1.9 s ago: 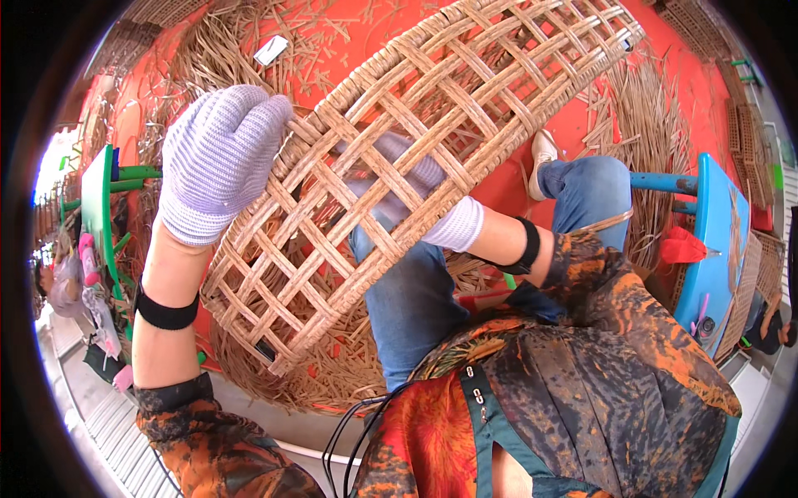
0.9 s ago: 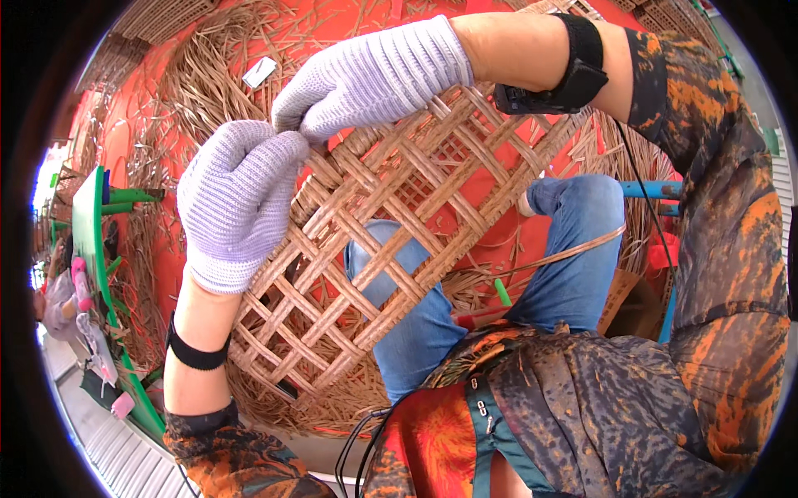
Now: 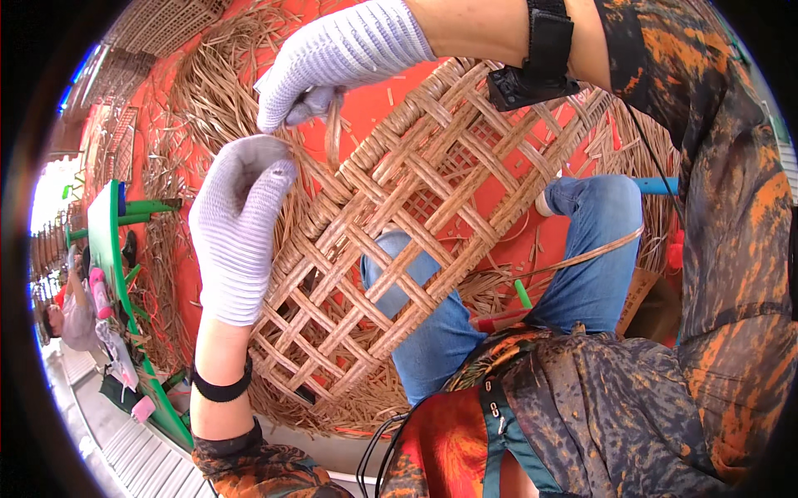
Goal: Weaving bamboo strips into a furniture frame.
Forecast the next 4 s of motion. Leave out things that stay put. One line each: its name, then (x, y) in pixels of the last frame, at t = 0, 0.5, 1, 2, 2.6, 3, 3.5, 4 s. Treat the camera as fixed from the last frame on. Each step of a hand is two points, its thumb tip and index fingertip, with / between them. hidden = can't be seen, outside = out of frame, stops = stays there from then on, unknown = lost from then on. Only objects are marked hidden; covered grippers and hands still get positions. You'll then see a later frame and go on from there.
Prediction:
long tan bamboo weaving strip: (312, 156) (294, 158) (283, 168) (281, 176) (258, 155) (273, 146) (301, 157) (275, 162)
left hand: (276, 169)/(280, 162) (272, 148)/(292, 142) (262, 145)/(269, 136) (251, 147)/(263, 141) (228, 185)/(248, 162) (235, 193)/(253, 169) (282, 162)/(303, 153) (288, 165)/(291, 150)
right hand: (267, 120)/(291, 123) (246, 129)/(259, 132) (244, 135)/(251, 109) (285, 114)/(292, 105) (241, 140)/(275, 129) (329, 161)/(341, 134) (330, 171)/(329, 167) (494, 238)/(498, 208)

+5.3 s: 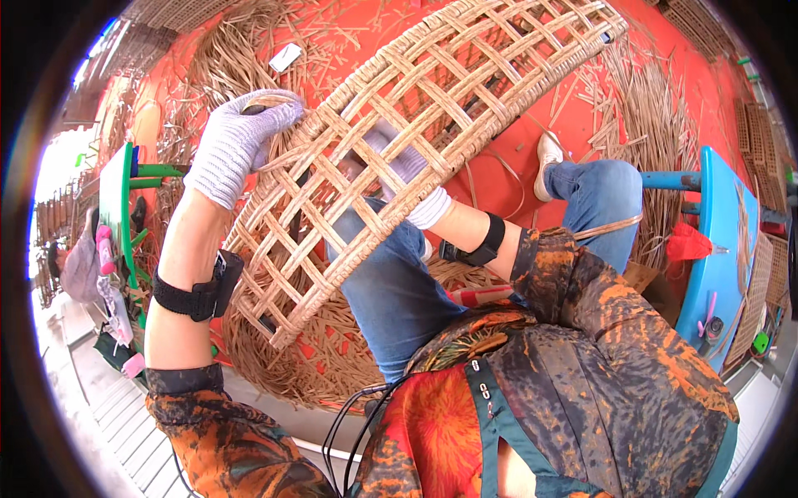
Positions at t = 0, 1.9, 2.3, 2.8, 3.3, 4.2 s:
woven lattice furniture frame: (393, 143) (409, 150) (380, 130) (368, 118) (405, 121) (408, 150)
long tan bamboo weaving strip: (272, 100) (260, 113) (226, 113) (215, 109) (263, 89) (268, 100)
left hand: (294, 107)/(297, 102) (291, 100)/(296, 94) (230, 119)/(235, 111) (233, 111)/(236, 103) (280, 96)/(285, 87) (289, 107)/(298, 99)
right hand: (377, 130)/(356, 127) (349, 127)/(346, 120) (325, 152)/(328, 141) (312, 96)/(294, 93) (358, 97)/(342, 95) (365, 101)/(340, 104)

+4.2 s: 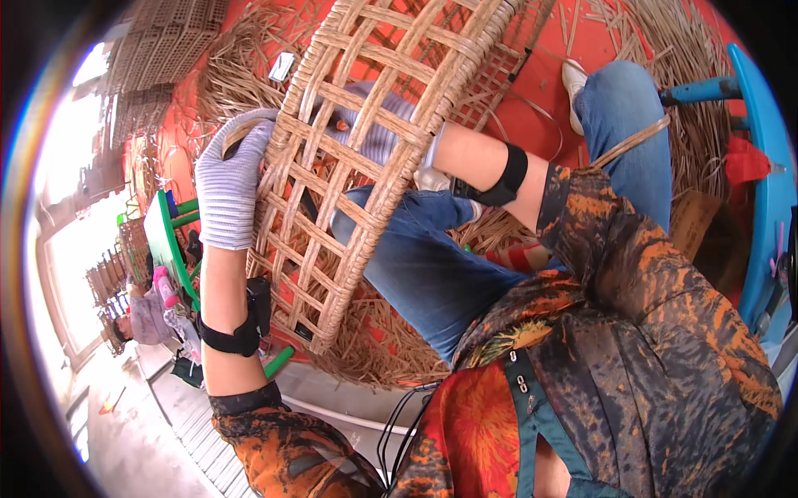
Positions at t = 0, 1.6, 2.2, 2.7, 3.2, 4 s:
woven lattice furniture frame: (374, 131) (322, 131) (323, 131) (309, 117) (319, 109) (341, 65)
long tan bamboo weaving strip: (239, 131) (196, 164) (195, 169) (190, 147) (194, 142) (202, 90)
left hand: (264, 128)/(271, 117) (211, 153)/(215, 140) (210, 158)/(212, 145) (203, 139)/(205, 128) (208, 135)/(209, 126) (216, 85)/(216, 79)
right hand: (329, 95)/(310, 107) (277, 164)/(281, 153) (267, 176)/(275, 186) (245, 149)/(255, 138) (267, 109)/(251, 112) (247, 127)/(245, 111)

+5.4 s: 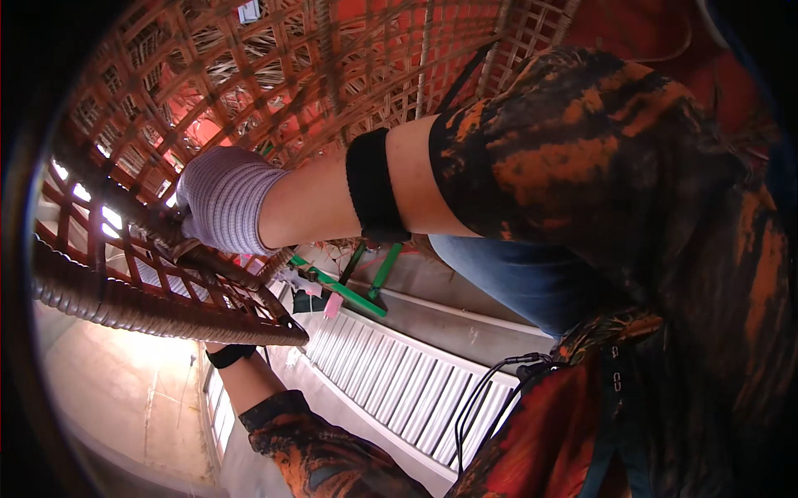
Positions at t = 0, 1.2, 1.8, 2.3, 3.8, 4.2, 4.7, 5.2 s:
woven lattice furniture frame: (249, 124) (264, 81) (392, 79) (392, 90) (391, 56) (385, 85) (391, 77) (375, 106)
long tan bamboo weaving strip: (181, 247) (151, 238) (198, 258) (195, 260) (221, 222) (242, 253) (217, 243) (209, 266)
left hand: (190, 273)/(187, 262) (167, 210)/(163, 196) (209, 245)/(218, 224) (204, 251)/(212, 230) (165, 282)/(165, 245) (156, 307)/(144, 258) (184, 367)/(141, 286) (172, 340)/(146, 273)
right hand: (199, 224)/(204, 219) (200, 210)/(193, 195) (319, 207)/(302, 183) (321, 221)/(307, 206) (347, 146)/(344, 123) (348, 151)/(345, 133) (351, 134)/(349, 126) (301, 227)/(290, 191)

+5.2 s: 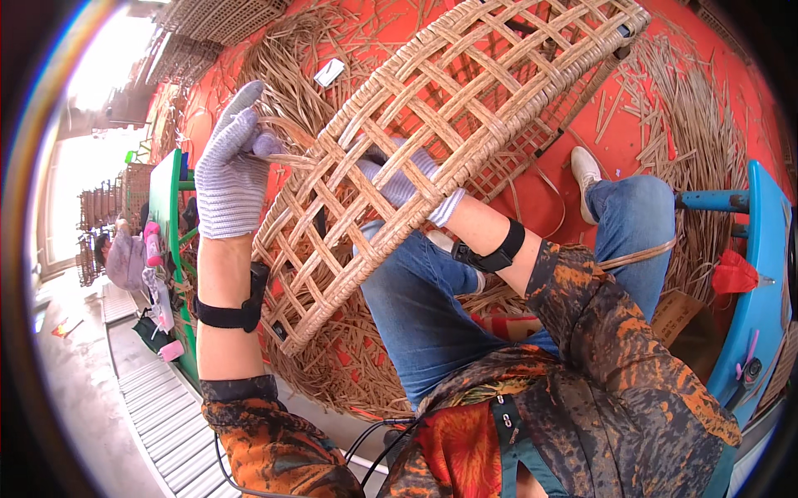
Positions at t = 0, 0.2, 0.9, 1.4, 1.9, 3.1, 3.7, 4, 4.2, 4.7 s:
woven lattice furniture frame: (430, 143) (431, 142) (391, 182) (381, 162) (376, 161) (383, 176) (414, 170) (429, 169) (411, 168) (385, 168)
long tan bamboo weaving strip: (292, 132) (287, 135) (413, 180) (388, 181) (376, 190) (456, 162) (486, 169) (502, 179) (458, 185) (374, 190)
left hand: (247, 116)/(261, 90) (241, 119)/(252, 84) (268, 127)/(272, 104) (256, 132)/(260, 113) (255, 130)/(258, 111) (270, 127)/(270, 111) (291, 121)/(299, 115) (315, 145)/(321, 126) (298, 151)/(297, 131) (273, 137)/(280, 122)
right hand: (344, 168)/(340, 158) (352, 157)/(342, 148) (406, 168)/(402, 161) (413, 190)/(404, 174) (408, 204)/(398, 194) (508, 166)/(508, 169) (531, 179)/(541, 185) (533, 195)/(544, 199) (493, 181)/(496, 167) (368, 186)/(366, 175)

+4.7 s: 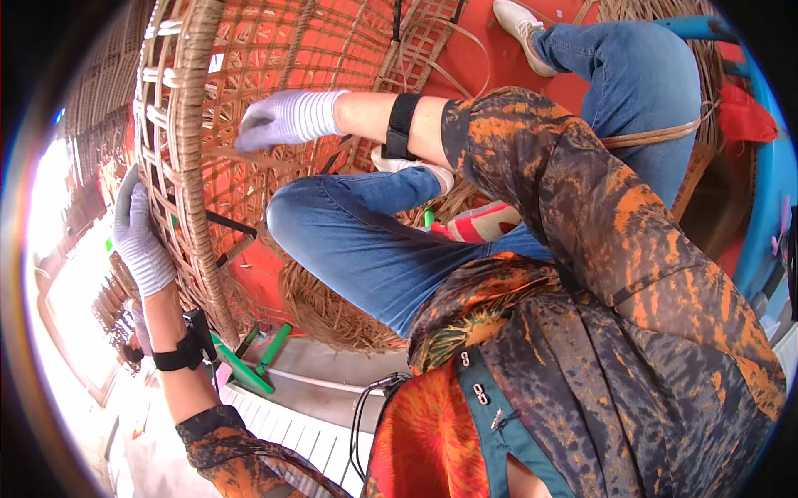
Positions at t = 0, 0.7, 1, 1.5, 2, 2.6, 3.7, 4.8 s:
woven lattice furniture frame: (262, 124) (222, 156) (213, 150) (222, 149) (274, 88) (273, 55) (266, 50) (263, 93)
long tan bamboo weaving strip: (256, 156) (181, 138) (170, 114) (186, 98) (370, 25) (396, 150) (454, 80) (436, 94)
left hand: (137, 188)/(139, 168) (105, 189)/(112, 174) (104, 185)/(104, 172) (112, 185)/(109, 171) (126, 142)/(134, 131) (132, 163)/(144, 148) (100, 234)/(114, 210) (118, 248)/(119, 232)
right hand: (240, 161)/(247, 144) (204, 131)/(205, 119) (207, 91)/(195, 92) (219, 82)/(227, 84) (508, 10)/(506, 8) (446, 166)/(443, 159) (426, 35)/(426, 19) (477, 136)/(481, 135)

